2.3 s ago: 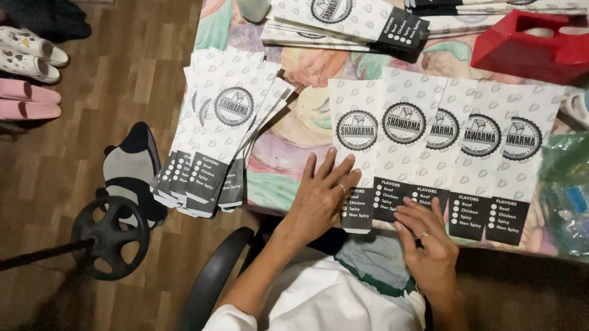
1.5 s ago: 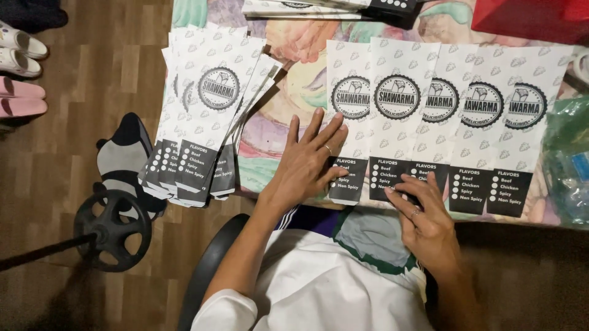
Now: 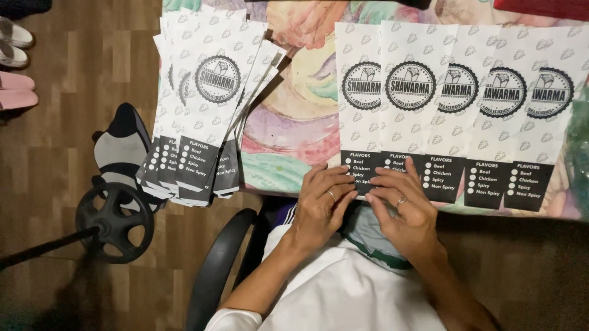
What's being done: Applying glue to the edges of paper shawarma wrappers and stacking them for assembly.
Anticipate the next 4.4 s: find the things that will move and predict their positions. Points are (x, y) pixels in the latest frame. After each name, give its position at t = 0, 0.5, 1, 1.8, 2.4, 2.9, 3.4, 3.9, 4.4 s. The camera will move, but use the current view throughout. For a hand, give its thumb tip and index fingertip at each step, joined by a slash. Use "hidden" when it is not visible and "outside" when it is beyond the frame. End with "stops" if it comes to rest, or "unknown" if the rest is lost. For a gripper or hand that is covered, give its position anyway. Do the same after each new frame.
white shawarma paper wrapper: (213, 105) (213, 105) (212, 107) (323, 118) (324, 109) stops
left hand: (358, 191)/(355, 188) (356, 190)/(353, 184) (227, 142)/(201, 118) (318, 161)/(315, 136) (325, 153)/(325, 126) (310, 203)/(310, 192) (315, 188)/(311, 186) (289, 195)/(304, 180) (239, 120)/(202, 86)
right hand: (366, 193)/(372, 193) (368, 194)/(367, 191) (364, 197)/(365, 194) (365, 200)/(364, 193) (370, 197)/(361, 187) (323, 203)/(324, 196) (322, 188)/(326, 189) (331, 188)/(328, 192) (330, 190)/(326, 193)

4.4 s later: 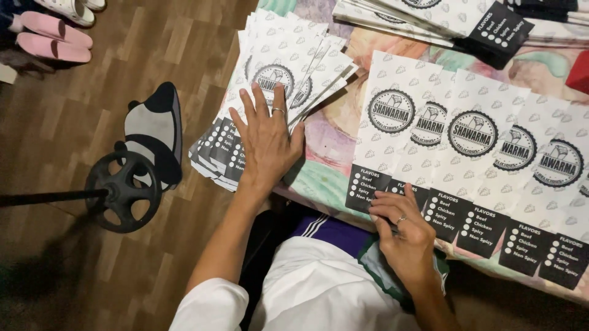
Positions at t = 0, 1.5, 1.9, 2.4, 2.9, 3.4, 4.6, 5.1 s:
white shawarma paper wrapper: (265, 107) (343, 117) (344, 115) (344, 116) (344, 116) (350, 114) (359, 117) (359, 117)
left hand: (300, 123)/(278, 84) (337, 145)/(348, 118) (319, 195)/(321, 186) (317, 194)/(317, 192) (309, 183)/(316, 184) (315, 185)/(324, 173) (549, 262)/(571, 261) (550, 272)/(558, 259)
right hand: (374, 211)/(370, 213) (384, 216)/(366, 204) (346, 211)/(345, 203) (325, 199)/(329, 198) (330, 194)/(334, 196) (340, 191)/(337, 195) outside outside

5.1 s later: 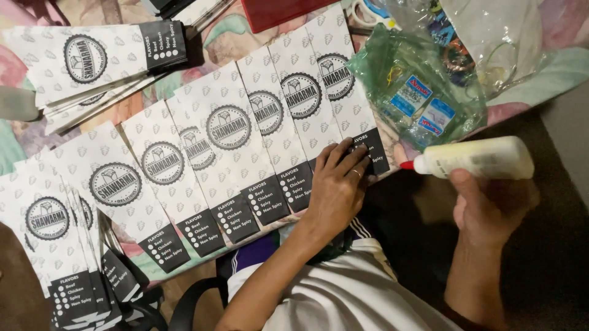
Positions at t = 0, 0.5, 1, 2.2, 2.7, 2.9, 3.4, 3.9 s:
glue bottle with red nozzle: (477, 159) (434, 167) (441, 166) (427, 169) (460, 163) (426, 168) (381, 184) (387, 184)
left hand: (371, 173)/(369, 157) (372, 180)/(370, 155) (375, 181)/(370, 156) (363, 172)/(369, 154) (328, 171)/(337, 161) (337, 187)/(333, 174) (342, 199)/(335, 175) (347, 197)/(334, 174)
right hand: (462, 169)/(485, 163) (419, 177)/(441, 162) (424, 172)/(439, 178) (413, 177)/(430, 164) (452, 175)/(487, 172) (415, 177)/(431, 176) (367, 198)/(378, 170) (370, 195)/(381, 177)

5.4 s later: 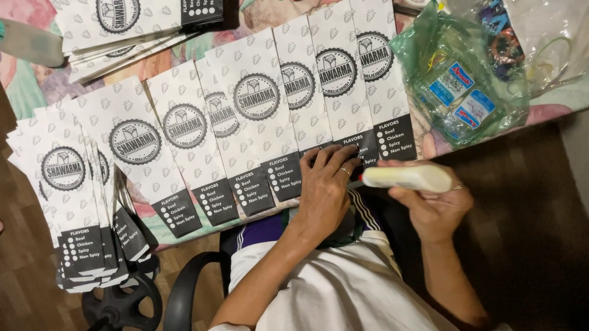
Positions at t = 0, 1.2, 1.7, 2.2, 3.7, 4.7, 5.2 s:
glue bottle with red nozzle: (408, 177) (359, 185) (360, 188) (380, 185) (388, 178) (357, 184) (323, 198)
left hand: (339, 179)/(358, 158) (324, 195)/(321, 178) (324, 195)/(320, 178) (320, 185)/(319, 174) (281, 194)/(286, 183) (296, 210)/(287, 182) (286, 211)/(275, 176)
right hand: (391, 186)/(408, 165) (340, 199)/(356, 171) (342, 200)/(358, 175) (363, 196)/(380, 177) (373, 185)/(403, 151) (344, 196)/(353, 180) (304, 214)/(318, 187)

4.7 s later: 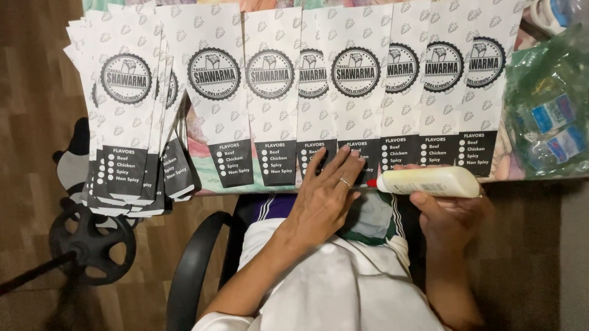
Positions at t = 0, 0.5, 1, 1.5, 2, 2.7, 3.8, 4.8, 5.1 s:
glue bottle with red nozzle: (429, 182) (396, 186) (395, 186) (423, 190) (432, 186) (412, 185) (380, 181) (379, 179) (382, 183)
left hand: (358, 192)/(362, 160) (346, 190)/(356, 151) (351, 192)/(354, 150) (353, 178)/(354, 155) (333, 181)/(354, 153) (333, 181)/(353, 153) (312, 183)/(312, 157) (318, 187)/(310, 156) (316, 181)/(309, 156)
right hand: (411, 191)/(424, 177) (371, 197)/(394, 174) (369, 198)/(393, 173) (406, 199)/(423, 180) (416, 188)/(415, 195) (397, 191)/(410, 179) (366, 191)/(381, 173) (364, 189)/(380, 178) (366, 192)/(381, 173)

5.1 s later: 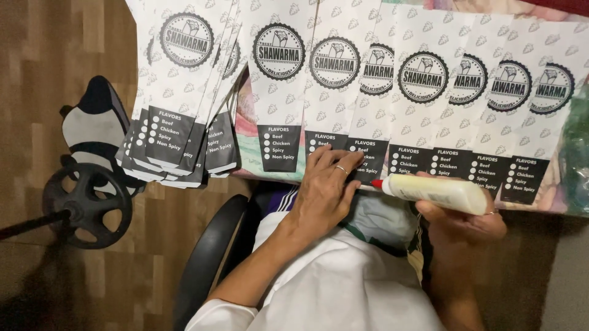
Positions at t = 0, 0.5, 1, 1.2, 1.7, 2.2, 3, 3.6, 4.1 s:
white shawarma paper wrapper: (332, 87) (332, 87) (332, 87) (332, 87) (330, 88) (344, 90) stops
glue bottle with red nozzle: (434, 192) (436, 192) (430, 190) (464, 196) (384, 175) (381, 173) (394, 178) (369, 177) (357, 172)
left hand: (357, 180)/(359, 153) (339, 176)/(358, 153) (339, 177)/(359, 154) (341, 175)/(362, 158) (308, 174)/(316, 146) (308, 184)/(313, 146) (314, 174)/(310, 146) (301, 168)/(312, 146) (291, 169)/(311, 146)
right hand: (417, 198)/(432, 182) (418, 198)/(440, 187) (420, 200)/(436, 192) (455, 212)/(484, 220) (374, 185)/(396, 167) (369, 184)/(389, 171) (382, 188)/(397, 176) (356, 187)/(384, 172) (339, 184)/(367, 166)

